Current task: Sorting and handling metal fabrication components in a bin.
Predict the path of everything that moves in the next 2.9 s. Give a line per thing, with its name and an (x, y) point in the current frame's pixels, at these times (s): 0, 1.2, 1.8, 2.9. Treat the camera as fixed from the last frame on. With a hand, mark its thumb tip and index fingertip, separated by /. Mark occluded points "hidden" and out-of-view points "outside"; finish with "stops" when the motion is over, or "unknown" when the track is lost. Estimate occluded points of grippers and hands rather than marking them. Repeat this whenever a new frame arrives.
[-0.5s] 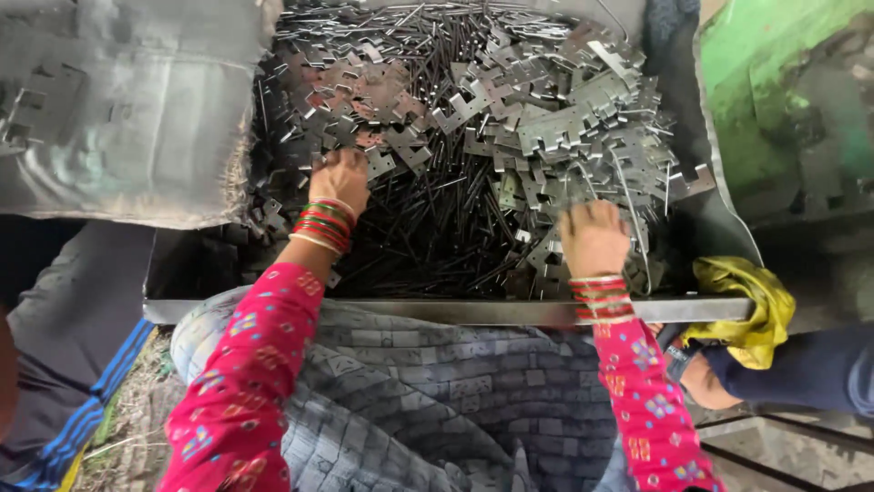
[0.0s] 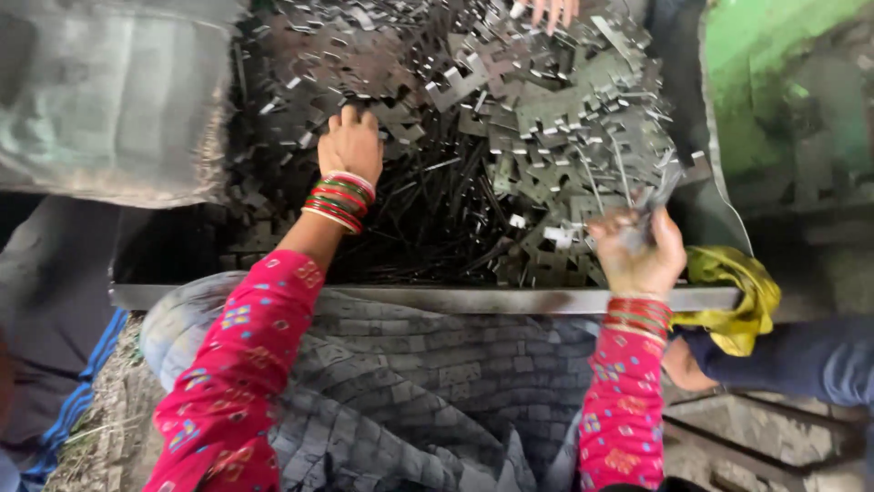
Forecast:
notched metal hinge plate: (650, 208) (505, 202) hidden (132, 97)
notched metal hinge plate: (355, 109) (496, 203) hidden (108, 93)
notched metal hinge plate: (400, 123) (400, 123) (400, 123) (387, 136)
notched metal hinge plate: hidden hidden (546, 188) (509, 205)
left hand: (377, 138)/(366, 128) (501, 222)/(494, 207) (137, 21)/outside (364, 123)/(366, 101)
right hand: (665, 216)/(642, 195) (537, 182)/(501, 192) (535, 208)/(543, 186) (487, 221)/(506, 214)

